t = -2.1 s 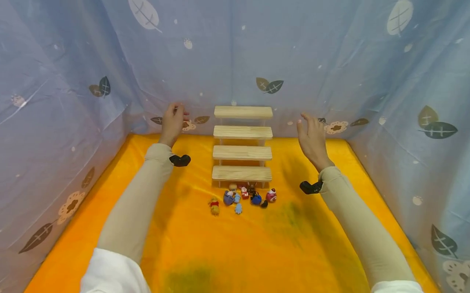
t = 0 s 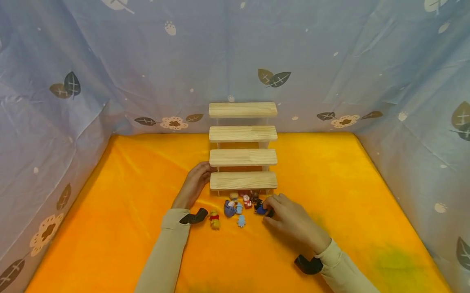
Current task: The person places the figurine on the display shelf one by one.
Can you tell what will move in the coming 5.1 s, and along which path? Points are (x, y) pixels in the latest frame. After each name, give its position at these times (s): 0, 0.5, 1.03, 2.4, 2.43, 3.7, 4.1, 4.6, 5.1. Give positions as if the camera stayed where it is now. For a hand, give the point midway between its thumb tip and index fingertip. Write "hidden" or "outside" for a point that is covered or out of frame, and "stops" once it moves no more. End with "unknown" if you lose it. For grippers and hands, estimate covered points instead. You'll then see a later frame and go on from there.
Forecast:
blue and black police figurine: (261, 209) (262, 209) (260, 202) (270, 178) (269, 176) (270, 166) (272, 171) stops
right hand: (265, 217) (266, 215) (263, 211) (273, 175) (273, 174) (273, 162) (274, 167) stops

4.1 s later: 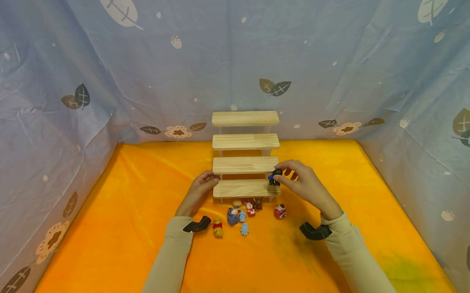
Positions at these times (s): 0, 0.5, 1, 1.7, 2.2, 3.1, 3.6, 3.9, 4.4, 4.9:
right hand: (277, 174) (275, 175) (275, 177) (274, 178) (274, 178) (267, 185) (232, 221) (228, 224) (237, 218) (259, 203)

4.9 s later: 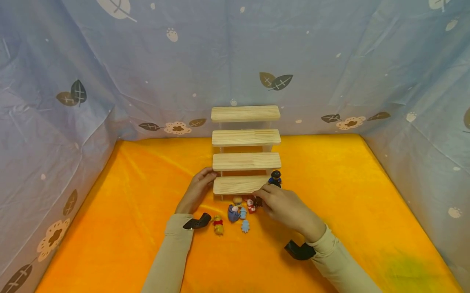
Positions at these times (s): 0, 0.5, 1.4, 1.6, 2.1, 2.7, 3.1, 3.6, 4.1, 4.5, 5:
right hand: (260, 201) (259, 205) (259, 208) (260, 208) (261, 207) (260, 209) (259, 211) (261, 211) (257, 212) (254, 209) (254, 200)

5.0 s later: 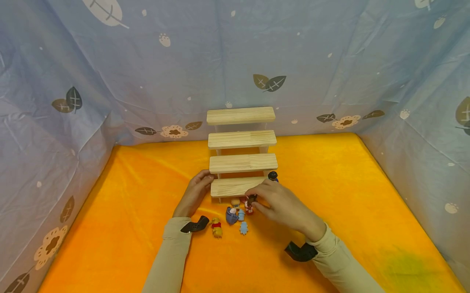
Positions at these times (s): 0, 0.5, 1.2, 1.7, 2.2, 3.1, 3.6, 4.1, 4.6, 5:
brown animal figurine: (252, 199) (252, 194) (253, 181) stops
right hand: (250, 202) (252, 196) (251, 182) stops

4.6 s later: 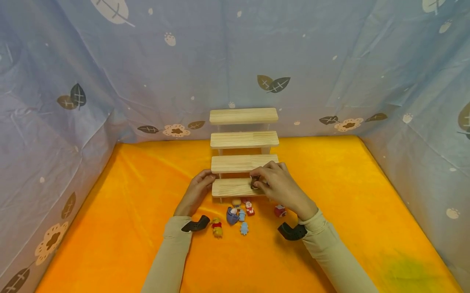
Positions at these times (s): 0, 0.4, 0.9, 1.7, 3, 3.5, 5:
right hand: (253, 181) (254, 181) (254, 180) (252, 177) (231, 210) (233, 220) (234, 222)

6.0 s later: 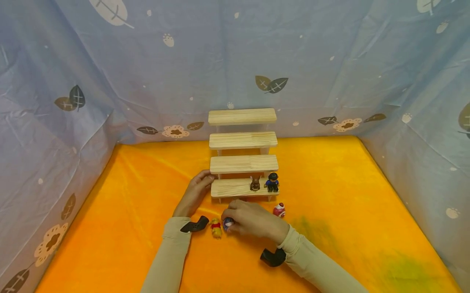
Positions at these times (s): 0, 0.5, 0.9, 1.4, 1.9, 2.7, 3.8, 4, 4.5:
blue-purple Eeyore figurine: (228, 225) (228, 228) (227, 230) (226, 230) (225, 227) (227, 215) (232, 177) stops
right hand: (226, 228) (226, 234) (223, 235) (223, 235) (222, 229) (224, 215) (234, 177) stops

